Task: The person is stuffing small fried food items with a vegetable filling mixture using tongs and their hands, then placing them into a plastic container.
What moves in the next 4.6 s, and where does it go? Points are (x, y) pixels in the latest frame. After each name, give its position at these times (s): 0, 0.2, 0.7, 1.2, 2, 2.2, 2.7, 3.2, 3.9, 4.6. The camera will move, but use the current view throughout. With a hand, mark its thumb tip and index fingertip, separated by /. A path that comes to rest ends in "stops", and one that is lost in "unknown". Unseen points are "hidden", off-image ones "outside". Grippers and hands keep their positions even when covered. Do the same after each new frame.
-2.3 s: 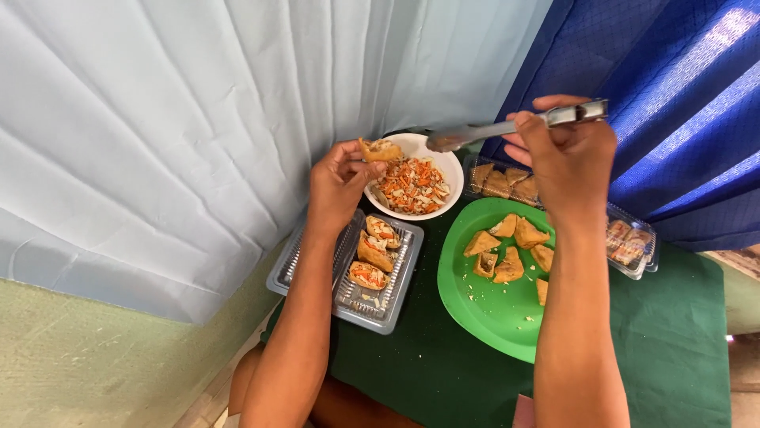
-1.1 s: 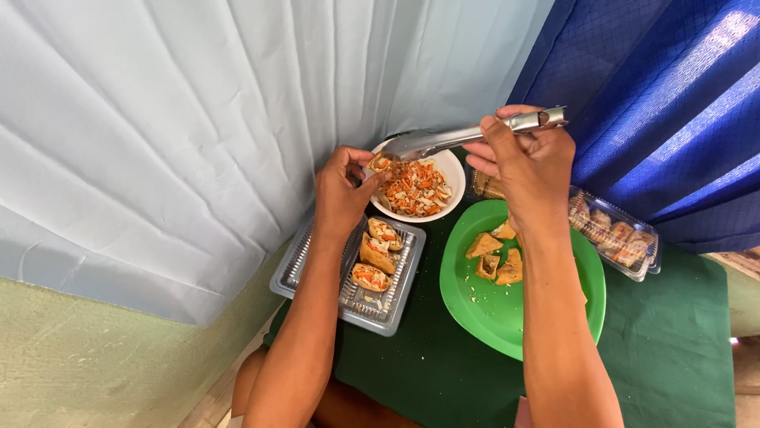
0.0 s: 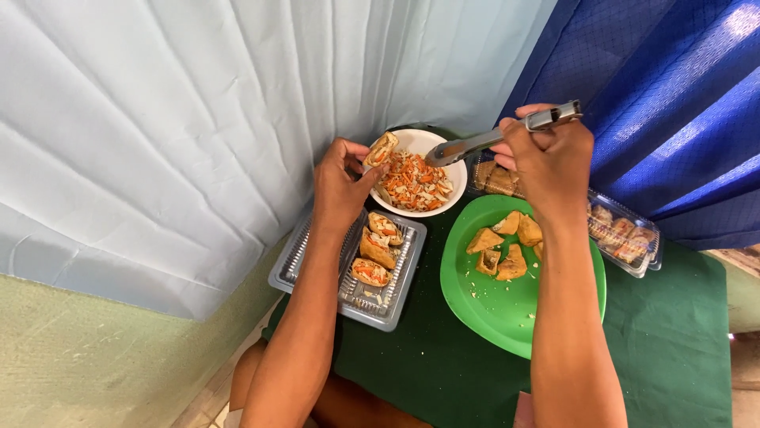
metal tongs: (502, 134) (488, 140) (514, 130) (487, 128) (504, 142) (515, 138) (531, 130) (501, 141) (525, 128) (483, 145)
fried tofu pocket: (380, 151) (380, 152) (383, 153) (387, 158) (386, 149) (388, 150) (409, 167) (408, 170) (390, 151) (387, 152)
left hand: (384, 167)/(366, 155) (388, 170)/(366, 158) (386, 169)/(369, 155) (393, 172)/(377, 157) (390, 165)/(373, 155) (389, 164)/(374, 150) (400, 184)/(392, 157) (399, 186)/(395, 161) (385, 168)/(375, 153) (390, 166)/(374, 159)
right hand: (508, 124)/(518, 116) (490, 132)/(503, 121) (527, 116)/(536, 107) (492, 117)/(506, 103) (500, 145)/(511, 127) (508, 138)/(520, 118) (548, 126)/(567, 96) (504, 148)/(515, 113) (527, 127)/(543, 100) (481, 136)/(493, 124)

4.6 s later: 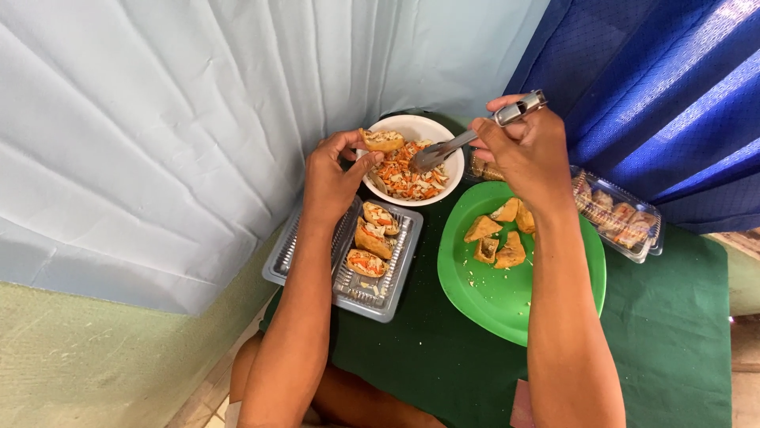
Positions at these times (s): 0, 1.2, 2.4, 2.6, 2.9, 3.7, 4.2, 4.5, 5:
metal tongs: (479, 131) (487, 129) (500, 123) (509, 114) (516, 103) (481, 111) (491, 119) (467, 129) (513, 105)
right hand: (477, 121)/(489, 109) (485, 122)/(499, 111) (500, 111)/(511, 98) (522, 99)/(531, 89) (538, 86)/(550, 78) (499, 100)/(512, 83) (499, 108)/(512, 99) (469, 121)/(483, 114) (544, 86)/(544, 81)

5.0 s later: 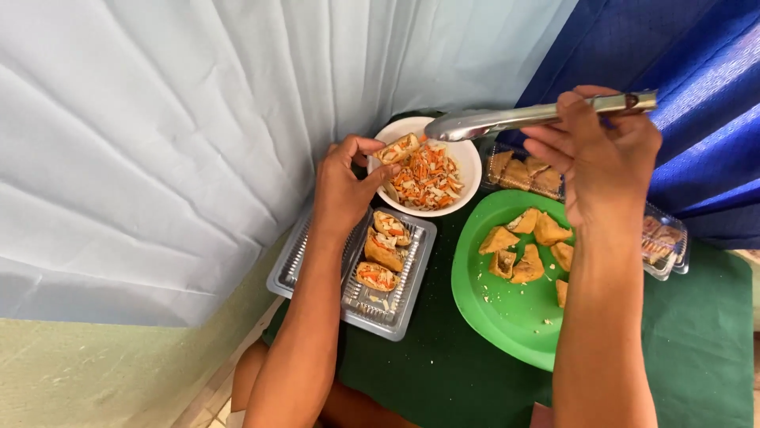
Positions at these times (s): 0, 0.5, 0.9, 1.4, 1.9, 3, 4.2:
metal tongs: (539, 115) (519, 120) (506, 132) (500, 134) (497, 132) (535, 123) (527, 121)
fried tofu pocket: (398, 150) (399, 155) (405, 159) (406, 162) (389, 147) (398, 156) (383, 144)
left hand: (396, 171)/(381, 153) (394, 173)/(382, 152) (398, 175)/(391, 150) (399, 178)/(392, 156) (389, 163)/(374, 146) (387, 173)/(377, 143) (379, 162)/(368, 140)
right hand: (575, 97)/(575, 91) (541, 106)/(550, 92) (508, 139)/(524, 104) (500, 140)/(517, 105) (499, 131)/(516, 114) (543, 117)/(571, 86) (526, 111)/(548, 93)

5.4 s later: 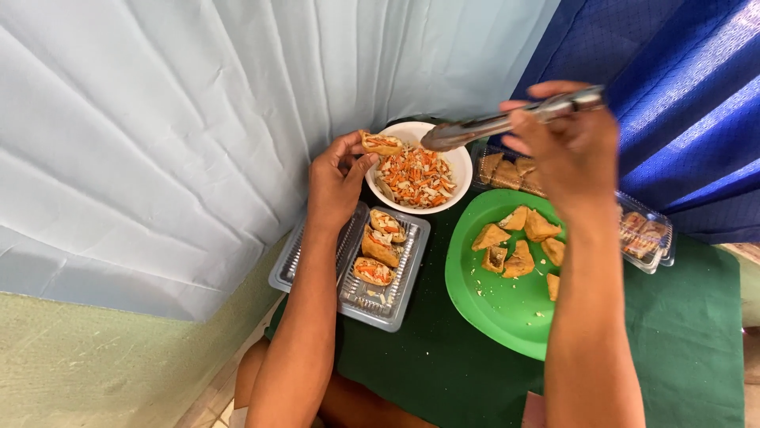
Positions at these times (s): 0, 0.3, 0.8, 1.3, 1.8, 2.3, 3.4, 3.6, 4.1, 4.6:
metal tongs: (513, 119) (514, 121) (502, 123) (489, 129) (491, 126) (436, 150) (480, 136) (491, 131) (490, 139) (503, 137)
fried tofu pocket: (381, 144) (392, 152) (398, 157) (399, 158) (394, 155) (378, 139) stops
left hand: (377, 156)/(366, 137) (385, 168)/(380, 140) (389, 172)/(383, 148) (393, 174)/(387, 151) (388, 173)/(381, 149) (374, 151)/(365, 139) stops
right hand: (515, 110)/(537, 91) (524, 119)/(547, 87) (506, 127)/(530, 90) (486, 141)/(507, 99) (490, 136)/(510, 94) (434, 146)/(453, 123) (478, 138)/(484, 120) (485, 133)/(501, 109) (489, 126)/(506, 119) (511, 123)/(533, 127)

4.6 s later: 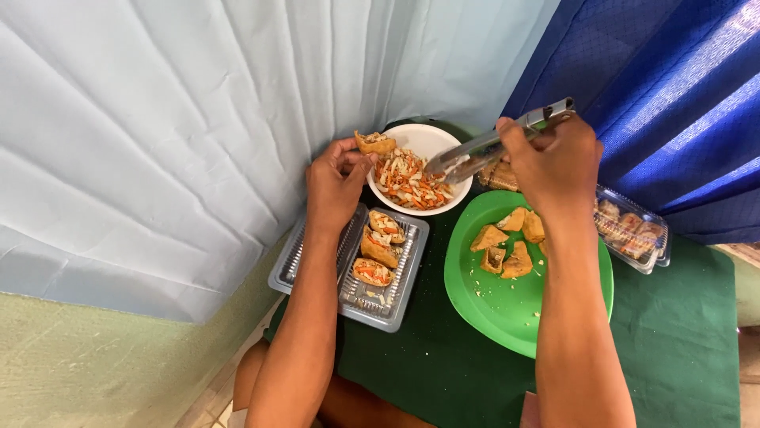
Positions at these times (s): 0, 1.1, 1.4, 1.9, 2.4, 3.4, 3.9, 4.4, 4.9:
metal tongs: (499, 140) (464, 155) (474, 143) (500, 127) (506, 133) (486, 141) (504, 132) (517, 120) (501, 129)
fried tofu pocket: (375, 144) (375, 145) (375, 145) (377, 144) (377, 142) (385, 149) (402, 164) stops
left hand: (373, 157)/(364, 147) (374, 158)/(364, 148) (373, 157)/(362, 148) (375, 158)/(361, 146) (376, 154)/(361, 143) (380, 158)/(368, 144) (394, 179)/(388, 156) stops
right hand: (507, 126)/(528, 131) (478, 133)/(482, 144) (488, 125)/(489, 127) (512, 112)/(522, 109) (511, 122)/(517, 111) (489, 128)/(494, 114) (519, 131)/(525, 103) (546, 112)/(556, 91) (529, 124)/(536, 98)

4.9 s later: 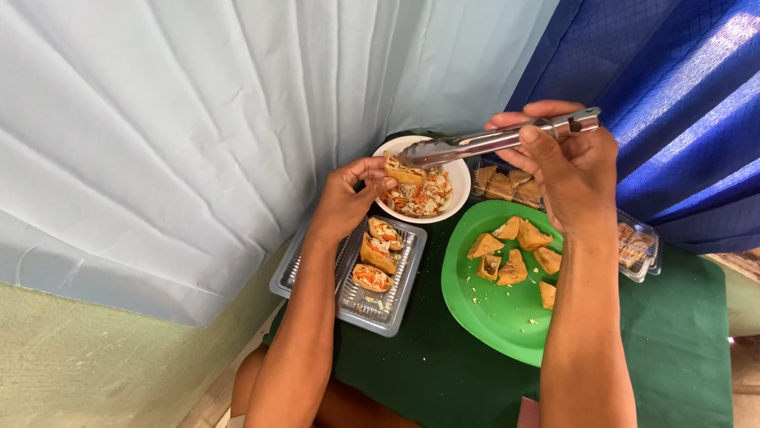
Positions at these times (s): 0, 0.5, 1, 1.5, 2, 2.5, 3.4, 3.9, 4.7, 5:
metal tongs: (499, 138) (482, 143) (474, 152) (460, 157) (529, 135) (493, 139) (491, 137) (494, 145) (475, 151) (514, 141)
fried tofu pocket: (404, 171) (403, 172) (389, 156) (388, 157) (398, 163) (400, 169) (402, 168) (389, 158) stops
left hand: (392, 185)/(391, 164) (389, 184)/(388, 165) (387, 168)/(376, 156) (388, 167)/(378, 157) (388, 179)/(383, 157) (391, 183)/(386, 164) (391, 183)/(386, 163) (387, 169)/(376, 156) stops
right hand: (525, 134)/(532, 109) (505, 139)/(509, 116) (477, 142)/(487, 127) (457, 152)/(467, 137) (553, 125)/(562, 105) (513, 137)/(525, 110) (516, 132)/(528, 108) (503, 128)/(512, 119) (477, 145)/(484, 131) (528, 129)/(535, 115)

